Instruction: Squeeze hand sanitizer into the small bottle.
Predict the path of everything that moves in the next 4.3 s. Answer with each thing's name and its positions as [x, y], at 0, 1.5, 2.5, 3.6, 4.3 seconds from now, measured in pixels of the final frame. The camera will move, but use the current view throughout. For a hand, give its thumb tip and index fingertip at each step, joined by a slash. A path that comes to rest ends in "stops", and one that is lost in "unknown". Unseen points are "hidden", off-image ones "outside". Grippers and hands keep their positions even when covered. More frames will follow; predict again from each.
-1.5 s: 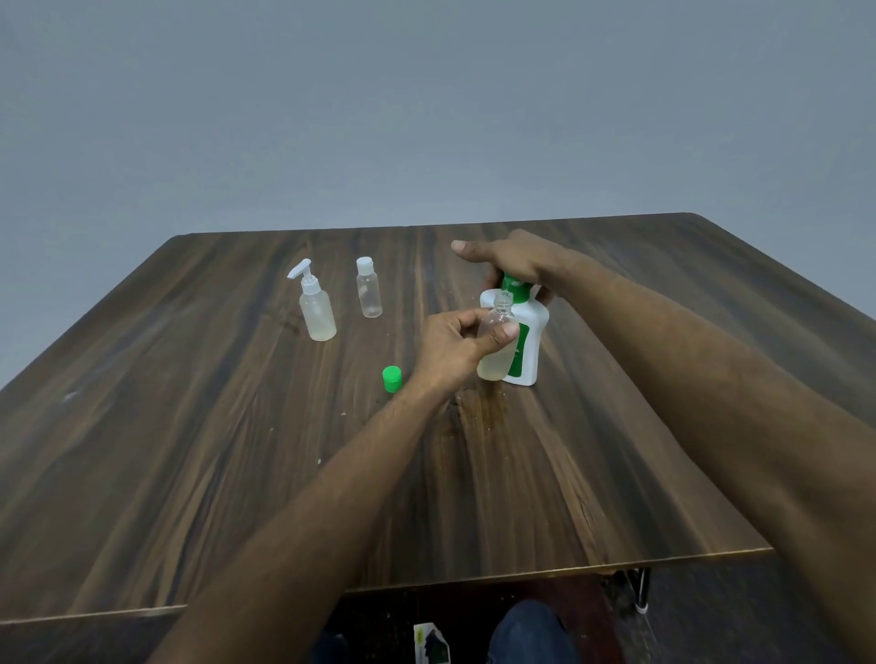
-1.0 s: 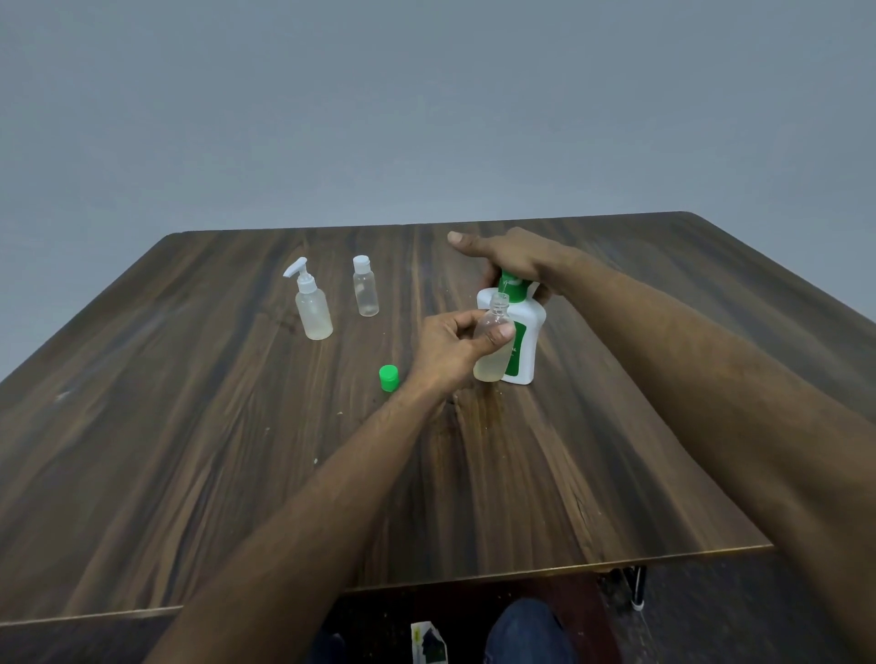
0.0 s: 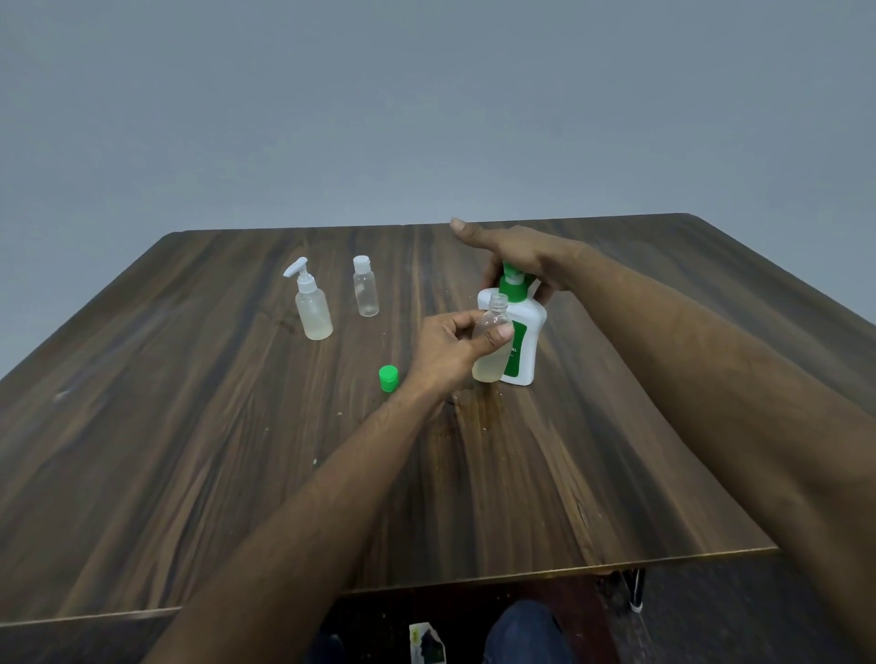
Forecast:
right hand: [452, 221]/[482, 292] [447, 241]/[484, 290] [452, 222]/[482, 293] stops

